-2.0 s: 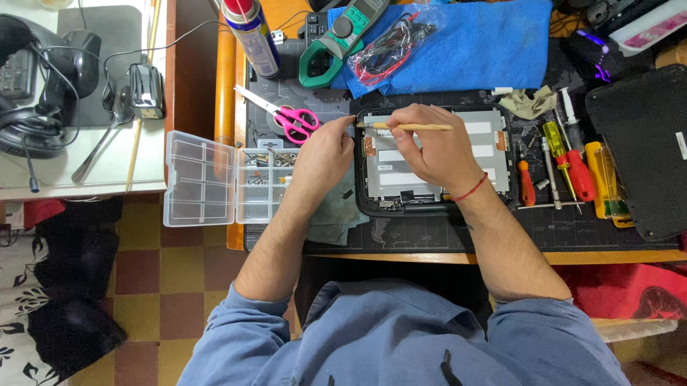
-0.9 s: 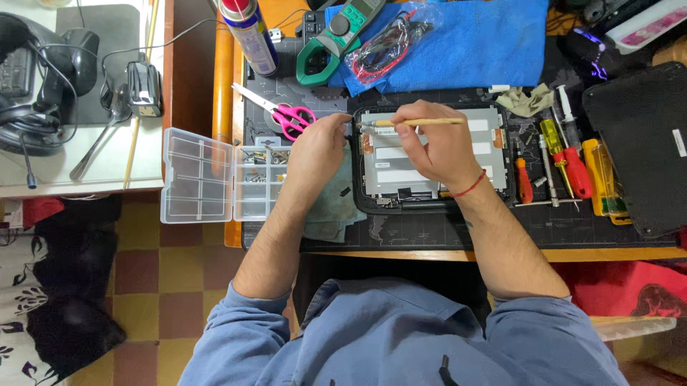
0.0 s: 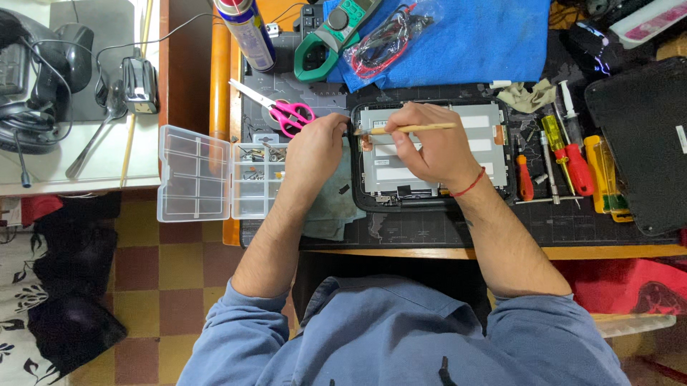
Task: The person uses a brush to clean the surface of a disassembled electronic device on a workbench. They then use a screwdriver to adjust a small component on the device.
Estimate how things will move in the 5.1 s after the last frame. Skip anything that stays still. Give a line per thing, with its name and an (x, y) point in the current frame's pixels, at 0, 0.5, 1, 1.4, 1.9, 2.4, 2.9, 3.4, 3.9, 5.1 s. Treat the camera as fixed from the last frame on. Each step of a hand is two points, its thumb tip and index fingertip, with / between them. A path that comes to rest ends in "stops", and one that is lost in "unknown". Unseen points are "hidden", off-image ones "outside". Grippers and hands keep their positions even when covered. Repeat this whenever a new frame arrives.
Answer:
wooden-handled paintbrush: (406, 129) (412, 137) (414, 141) (410, 141) (420, 134) (425, 143) (428, 147) (420, 150) (415, 156) (407, 150)
left hand: (340, 127)/(348, 124) (341, 127)/(347, 123) (344, 127)/(348, 123) (341, 130)/(347, 122) (336, 170)/(345, 156) (339, 188)/(347, 165) (340, 195)/(347, 166) (346, 190)/(349, 172) stops
right hand: (395, 130)/(388, 129) (398, 141)/(394, 141) (399, 145)/(394, 147) (396, 144)/(392, 146) (408, 138)/(397, 138) (419, 146)/(401, 145) (427, 150)/(417, 144) (407, 153)/(403, 148) (400, 159)/(396, 154) (395, 155)/(390, 153)

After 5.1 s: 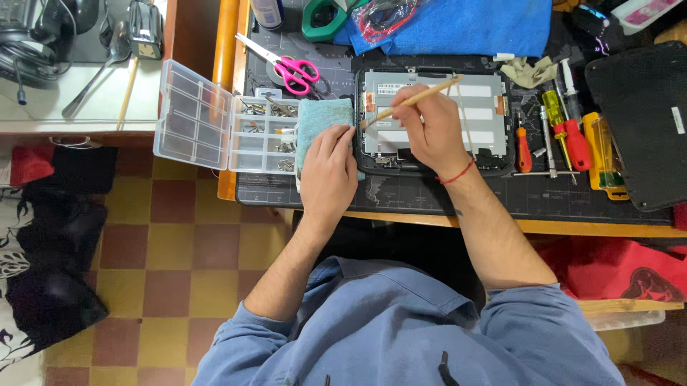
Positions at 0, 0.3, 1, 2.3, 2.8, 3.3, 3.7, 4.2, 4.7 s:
wooden-handled paintbrush: (410, 101) (375, 101) (387, 96) (397, 100) (397, 103) (395, 111) (400, 109) (406, 111) (424, 123)
right hand: (398, 104)/(393, 105) (365, 106)/(368, 100) (373, 102)/(374, 99) (381, 104)/(380, 101) (383, 108)/(381, 110) (380, 116)/(376, 114) (388, 115)/(380, 121) (394, 116)/(384, 122) (414, 128)/(394, 131)

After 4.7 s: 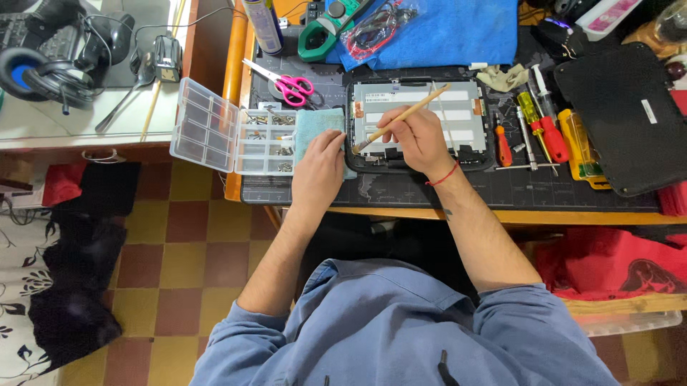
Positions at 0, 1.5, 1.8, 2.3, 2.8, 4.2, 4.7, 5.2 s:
wooden-handled paintbrush: (401, 117) (399, 121) (401, 122) (402, 122) (402, 124) (400, 123) (400, 123) (425, 111)
right hand: (392, 121)/(377, 126) (379, 132)/(374, 137) (380, 132)/(373, 137) (382, 130)/(374, 137) (381, 132)/(373, 137) (381, 132)/(374, 139) (383, 132)/(375, 140) (406, 120)/(395, 125)

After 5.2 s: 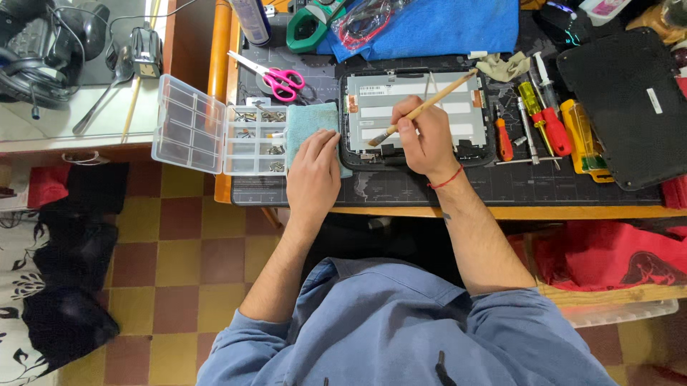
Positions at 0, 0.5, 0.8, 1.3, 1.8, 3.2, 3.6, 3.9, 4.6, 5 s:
wooden-handled paintbrush: (423, 107) (413, 110) (417, 102) (424, 98) (427, 100) (443, 108) (439, 111) stops
right hand: (403, 117)/(391, 122) (392, 120)/(384, 126) (395, 113)/(389, 120) (403, 108)/(397, 118) (407, 107)/(398, 119) (421, 113)/(413, 122) (417, 118)/(408, 125) (422, 115)/(411, 123) stops

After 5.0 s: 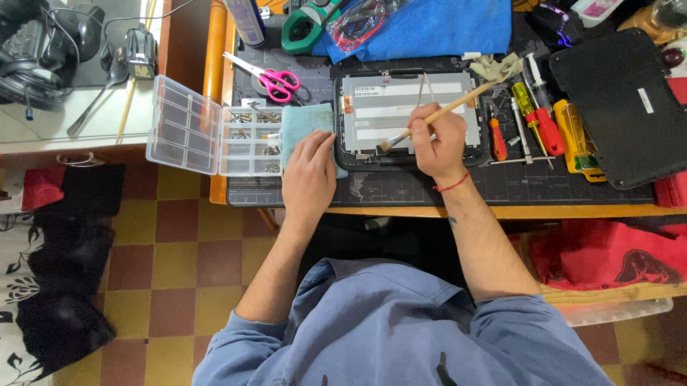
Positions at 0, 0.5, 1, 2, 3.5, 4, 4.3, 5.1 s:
wooden-handled paintbrush: (438, 114) (436, 111) (432, 115) (414, 134) (406, 127) stops
right hand: (416, 118)/(408, 126) (418, 114)/(409, 124) (410, 120)/(404, 132) (393, 140)/(389, 145) (389, 134)/(382, 142) stops

